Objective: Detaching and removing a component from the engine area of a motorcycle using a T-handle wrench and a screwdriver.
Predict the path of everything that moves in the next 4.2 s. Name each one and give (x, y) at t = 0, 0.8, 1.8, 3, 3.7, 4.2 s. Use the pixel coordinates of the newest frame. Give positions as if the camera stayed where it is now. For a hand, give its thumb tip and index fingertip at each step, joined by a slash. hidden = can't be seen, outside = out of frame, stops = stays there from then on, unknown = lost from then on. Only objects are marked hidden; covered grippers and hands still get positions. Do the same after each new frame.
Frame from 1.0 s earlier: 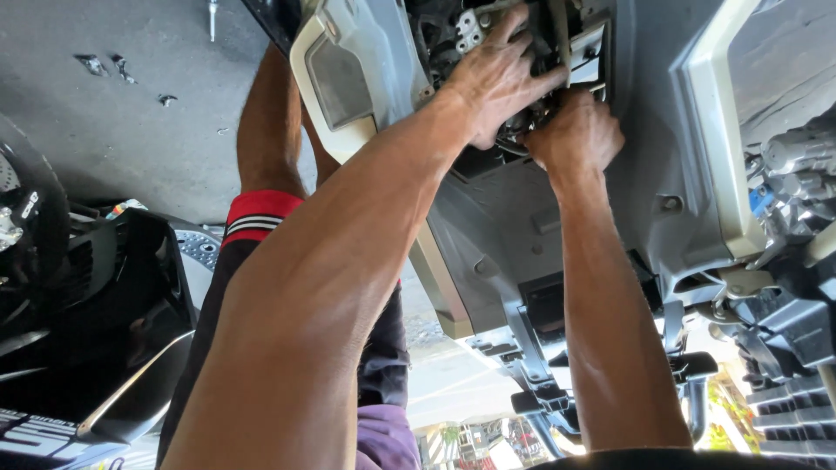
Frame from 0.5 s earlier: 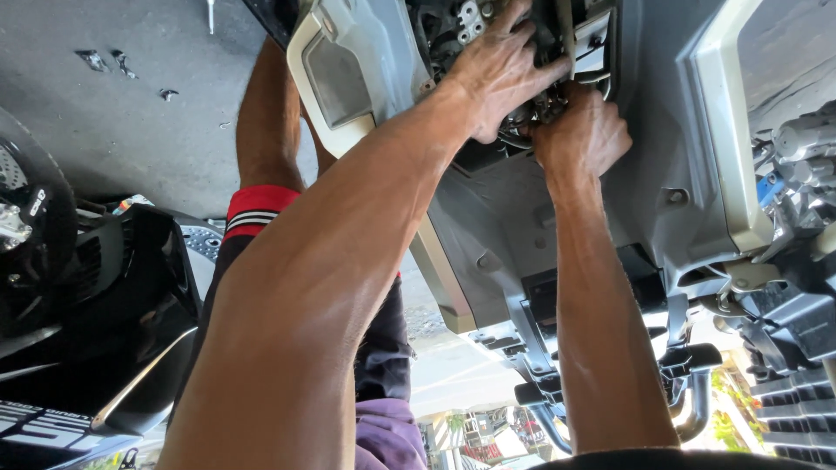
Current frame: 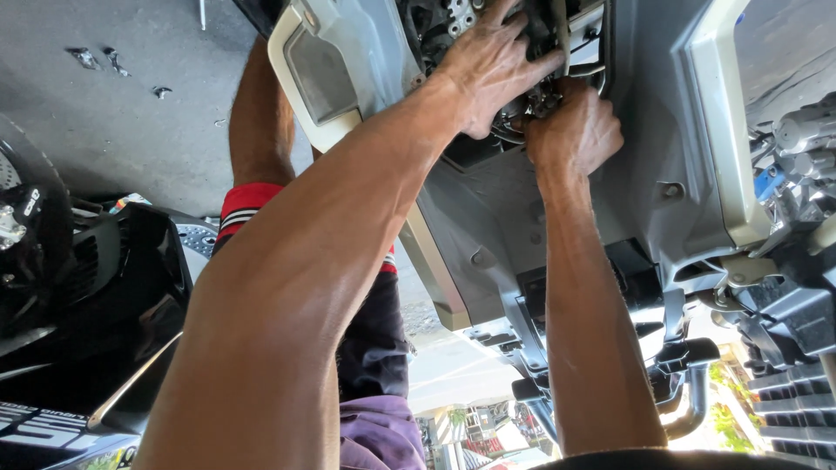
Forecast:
grey cast-metal engine cover: hidden hidden (490, 37) (488, 11) (489, 11) (556, 139)
left hand: (471, 119)/(552, 52) (470, 121)/(552, 50) (448, 42)/outside (434, 30)/(445, 17) (423, 30)/(434, 25) (444, 54)/(487, 26)
right hand: (526, 119)/(553, 93) (527, 116)/(549, 92) (456, 71)/(511, 15) (452, 43)/outside (451, 51)/outside (496, 132)/(557, 113)

